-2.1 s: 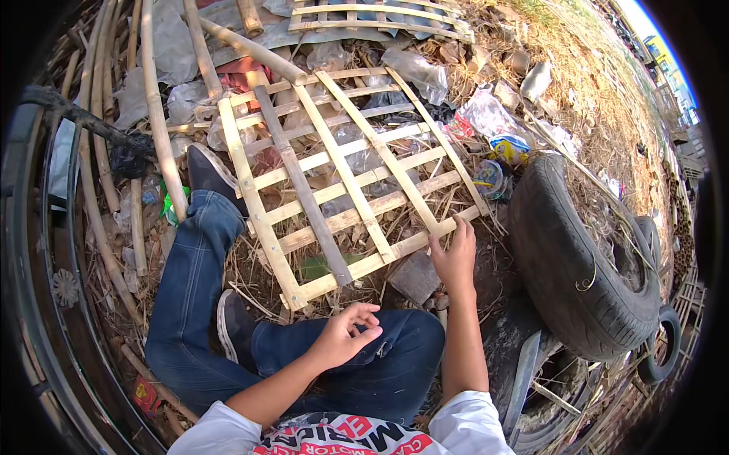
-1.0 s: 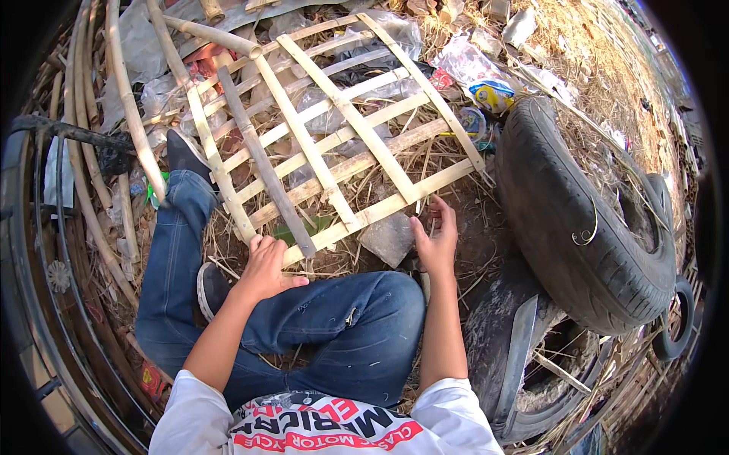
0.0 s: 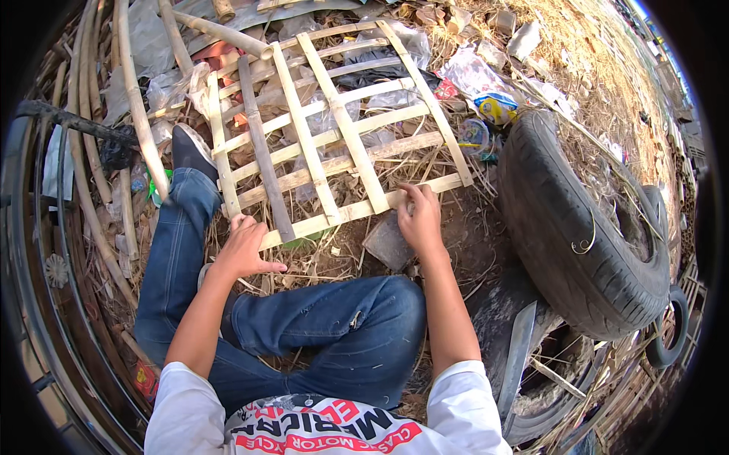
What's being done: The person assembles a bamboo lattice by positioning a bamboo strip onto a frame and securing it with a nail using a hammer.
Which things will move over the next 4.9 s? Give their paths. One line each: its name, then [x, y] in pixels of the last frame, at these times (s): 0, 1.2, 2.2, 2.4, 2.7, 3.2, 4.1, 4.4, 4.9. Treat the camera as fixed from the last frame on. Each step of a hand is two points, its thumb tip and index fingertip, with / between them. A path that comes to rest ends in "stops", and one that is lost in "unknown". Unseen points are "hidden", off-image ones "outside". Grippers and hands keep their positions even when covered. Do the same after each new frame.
bamboo lattice frame: [330, 127] [345, 133] [342, 133] [339, 132] [341, 133] [334, 127] [342, 125] [336, 130] [331, 131]
left hand: [285, 273]/[262, 238] [305, 285]/[282, 248] [304, 278]/[280, 245] [304, 277]/[279, 247] [306, 276]/[280, 245] [295, 265]/[268, 234] [308, 265]/[285, 231] [311, 263]/[287, 229] [323, 260]/[295, 216]
right hand: [401, 205]/[402, 187] [394, 209]/[405, 211] [390, 228]/[397, 197] [391, 227]/[398, 200] [392, 226]/[400, 200] [389, 216]/[396, 192] [403, 213]/[404, 192] [408, 214]/[410, 195] [417, 236]/[402, 207]

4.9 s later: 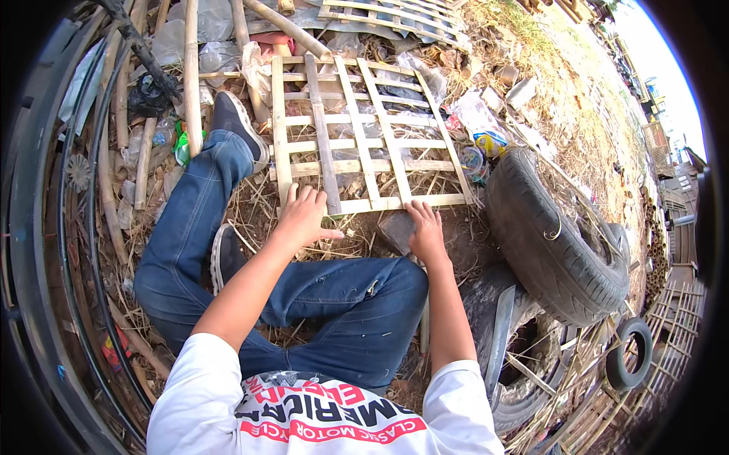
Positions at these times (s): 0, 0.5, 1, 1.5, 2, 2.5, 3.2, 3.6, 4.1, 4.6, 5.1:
bamboo lattice frame: [364, 132] [367, 131] [371, 134] [367, 139] [374, 145] [373, 136] [370, 135] [376, 143] stops
left hand: [340, 237]/[320, 196] [334, 236]/[313, 205] [329, 234]/[314, 199] [327, 224]/[313, 186] [338, 226]/[327, 179] [370, 238]/[358, 191] [416, 211]/[409, 179] [412, 223]/[405, 172] [417, 205]/[418, 189] [419, 192]/[417, 188] [408, 204]/[407, 200]
right hand: [417, 231]/[408, 205] [408, 234]/[405, 203] [430, 324]/[443, 312] [400, 376]/[408, 370] [407, 358]/[414, 355] [411, 355]/[414, 356] [407, 369]/[412, 365] [442, 293]/[449, 288] [428, 189]/[430, 187] [414, 204]/[415, 198] [416, 203]/[414, 201]

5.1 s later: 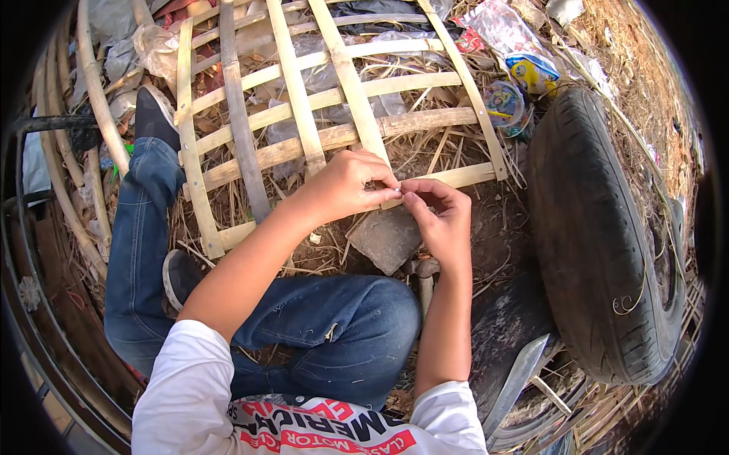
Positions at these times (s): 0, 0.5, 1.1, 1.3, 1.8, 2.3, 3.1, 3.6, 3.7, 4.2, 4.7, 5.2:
bamboo lattice frame: [330, 94] [327, 97] [325, 98] [323, 98] [323, 96] [328, 97] [320, 96] [314, 96] [315, 97] [310, 99] stops
ball-peen hammer with wooden handle: [426, 296] [426, 296] [426, 296] [426, 296] [426, 296] [430, 300] [436, 252] stops
right hand: [406, 192]/[404, 186] [399, 188]/[400, 185] [402, 186]/[403, 185] [402, 185]/[403, 185] [447, 214]/[451, 208] [421, 306]/[435, 304] [432, 263]/[421, 277] [430, 252]/[418, 273] [432, 252]/[419, 274] [438, 254]/[422, 271] stops

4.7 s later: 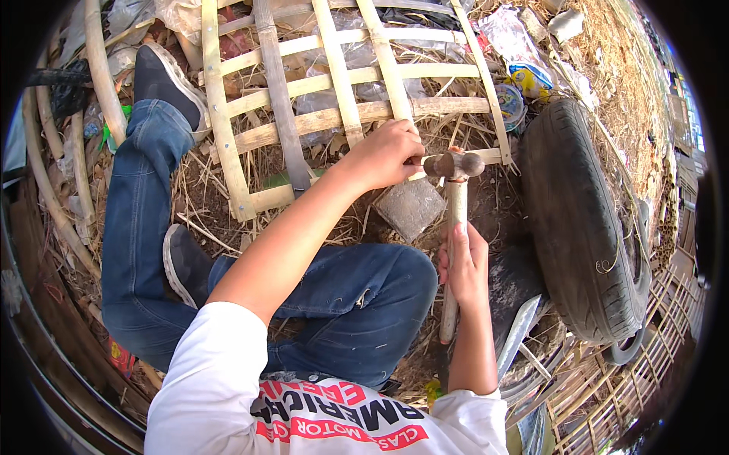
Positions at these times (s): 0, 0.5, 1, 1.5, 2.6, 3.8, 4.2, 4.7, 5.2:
pale bamboo strip: [387, 63] [391, 63] [393, 64] [395, 66] [394, 73] [394, 76] stops
ball-peen hammer with wooden handle: [457, 218] [456, 221] [467, 225] [472, 224] [451, 221] [451, 217] [474, 221] [474, 219] [463, 220]
right hand: [464, 224]/[443, 241] [466, 226]/[443, 242] [469, 228]/[449, 244] [474, 225]/[452, 245] [468, 230]/[448, 242] [460, 221]/[446, 240] [471, 223]/[451, 235] [476, 222]/[454, 234] [475, 226]/[458, 245]

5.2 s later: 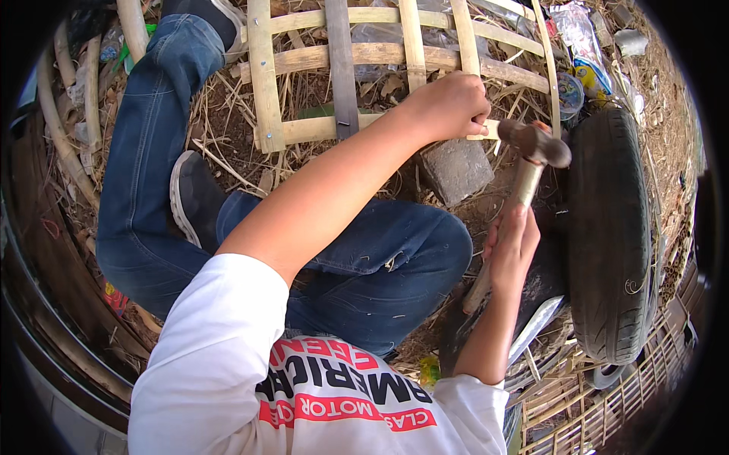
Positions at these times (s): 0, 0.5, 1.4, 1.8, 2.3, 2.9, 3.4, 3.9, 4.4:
bamboo lattice frame: [413, 28] [408, 34] [413, 42] [411, 30] [414, 25] [423, 17] [429, 20] [423, 18] [413, 17]
pale bamboo strip: [465, 31] [461, 35] [467, 39] [460, 35] [460, 28] [454, 14] stops
ball-peen hammer with wooden handle: [523, 195] [511, 186] [541, 203] [514, 204] [509, 199] [502, 203] [503, 200] [497, 190] [501, 186]
left hand: [475, 129]/[469, 122] [478, 132]/[470, 121] [480, 134]/[468, 121] [471, 153]/[476, 108] [469, 151]/[483, 100] [465, 146]/[473, 102] [468, 133]/[469, 105] [463, 132]/[474, 106] [464, 130]/[477, 105]
right hand: [525, 204]/[500, 221] [524, 200]/[498, 212] [537, 210]/[507, 213] [514, 208]/[493, 221] [509, 201]/[490, 217] [506, 206]/[485, 220] [504, 201]/[486, 216] [499, 193]/[484, 210] [506, 190]/[483, 204]

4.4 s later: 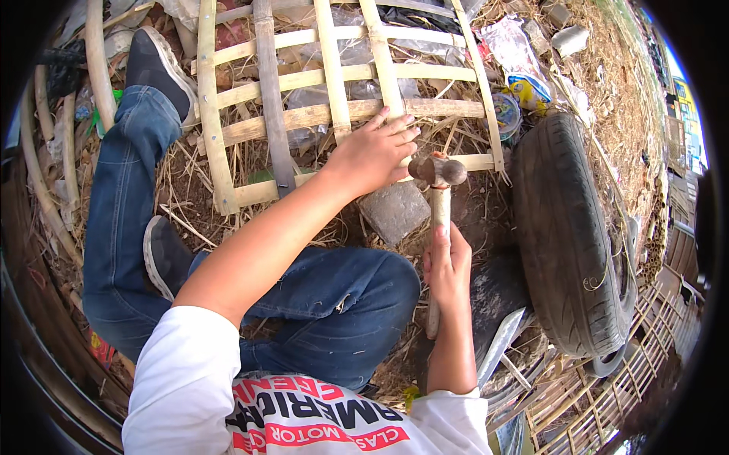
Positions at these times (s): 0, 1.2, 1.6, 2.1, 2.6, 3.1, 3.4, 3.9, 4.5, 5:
bamboo lattice frame: [347, 71] [345, 78] [340, 77] [341, 87] [339, 95] [342, 99] [347, 97] [343, 100] [347, 106] [347, 108]
pale bamboo strip: [383, 59] [390, 67] [383, 66] [385, 76] [383, 84] [386, 90] [388, 89] [385, 92] [391, 96] [395, 101]
ball-peen hammer with wooden handle: [441, 221] [451, 227] [445, 224] [444, 223] [443, 223] [465, 230] [451, 226] [440, 218] [465, 230] [459, 222]
right hand: [445, 224]/[427, 240] [445, 225]/[430, 242] [448, 228]/[431, 244] [445, 225]/[430, 243] [446, 225]/[430, 243] [466, 236]/[441, 245] [448, 228]/[432, 245] [439, 221]/[426, 237] [466, 236]/[442, 253] [458, 226]/[437, 245]

